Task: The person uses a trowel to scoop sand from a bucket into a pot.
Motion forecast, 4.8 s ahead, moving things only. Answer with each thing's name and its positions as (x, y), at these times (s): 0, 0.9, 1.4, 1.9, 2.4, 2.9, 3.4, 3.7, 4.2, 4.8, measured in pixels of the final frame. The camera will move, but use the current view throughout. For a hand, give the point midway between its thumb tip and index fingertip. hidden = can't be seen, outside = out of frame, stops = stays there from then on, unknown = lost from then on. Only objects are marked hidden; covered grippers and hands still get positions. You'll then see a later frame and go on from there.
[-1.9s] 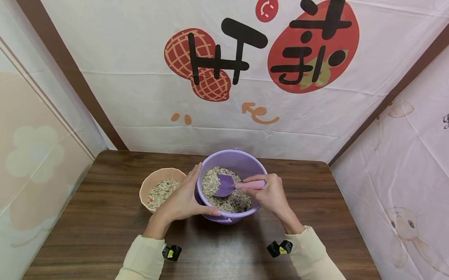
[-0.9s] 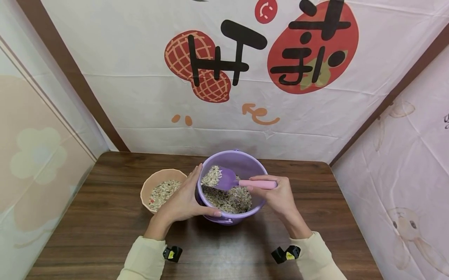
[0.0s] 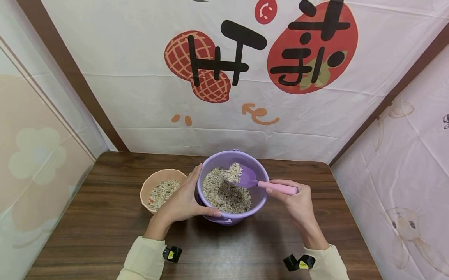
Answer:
purple trowel with pink handle: (258, 183) (257, 182) (256, 182) (256, 182) (257, 182) (244, 181) (220, 178) (206, 177) (190, 180) (186, 181)
right hand: (260, 185) (258, 185) (258, 185) (257, 185) (258, 185) (246, 183) (222, 180) (207, 178) (188, 179) (183, 181)

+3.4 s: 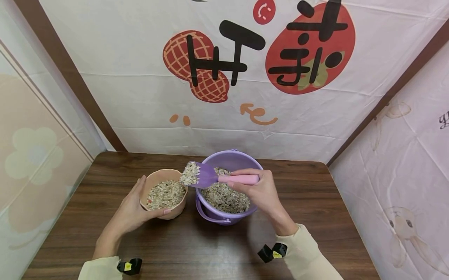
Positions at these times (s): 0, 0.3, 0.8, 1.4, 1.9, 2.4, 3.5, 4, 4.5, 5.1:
purple trowel with pink handle: (218, 178) (204, 177) (188, 180) (185, 181) (189, 180) (194, 179) (200, 172) (218, 177) (240, 181) (250, 185)
right hand: (220, 179) (205, 178) (186, 179) (181, 181) (185, 179) (189, 178) (196, 175) (218, 180) (239, 183) (251, 187)

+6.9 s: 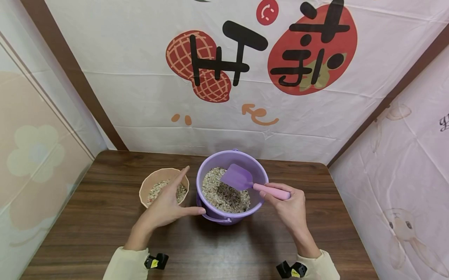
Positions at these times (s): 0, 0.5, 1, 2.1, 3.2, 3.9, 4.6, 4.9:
purple trowel with pink handle: (253, 185) (253, 185) (252, 187) (249, 199) (242, 195) (236, 188) (237, 184) (245, 181)
left hand: (188, 187) (199, 187) (203, 185) stops
right hand: (253, 188) (254, 188) (251, 189) (245, 197) (238, 193) (234, 188) (237, 185) (247, 183)

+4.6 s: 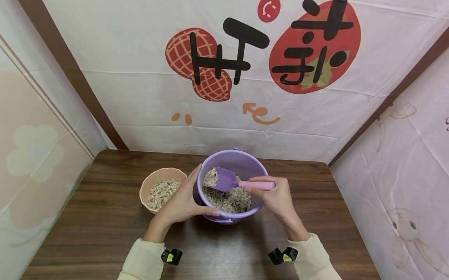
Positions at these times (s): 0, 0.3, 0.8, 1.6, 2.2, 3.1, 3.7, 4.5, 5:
purple trowel with pink handle: (238, 184) (246, 181) (257, 182) (257, 182) (257, 183) (256, 182) (238, 179) (205, 176) (192, 176)
left hand: (204, 185) (204, 185) (203, 186) (187, 184) (152, 183) (148, 190) stops
right hand: (238, 185) (248, 183) (258, 183) (259, 184) (259, 184) (258, 183) (239, 181) (205, 176) (190, 175)

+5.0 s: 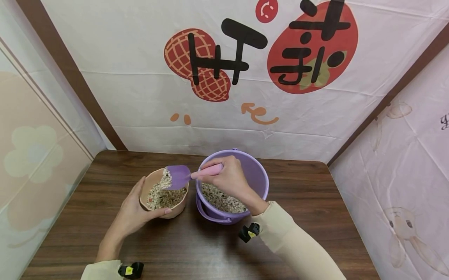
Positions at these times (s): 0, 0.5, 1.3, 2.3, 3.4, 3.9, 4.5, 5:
purple trowel with pink handle: (191, 176) (184, 177) (182, 178) (191, 176) (243, 179) (254, 181) stops
right hand: (189, 175) (180, 175) (176, 179) (188, 178) (245, 180) (256, 183) stops

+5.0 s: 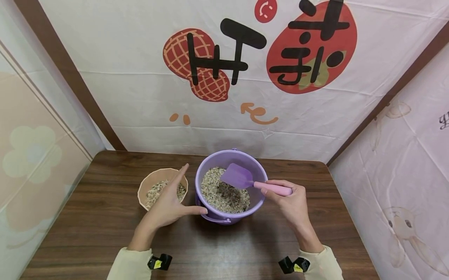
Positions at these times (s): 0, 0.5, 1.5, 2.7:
purple trowel with pink handle: (253, 184) (253, 184) (238, 187) (241, 189)
left hand: (188, 185) (201, 185) stops
right hand: (254, 185) (253, 186) (236, 186) (244, 186)

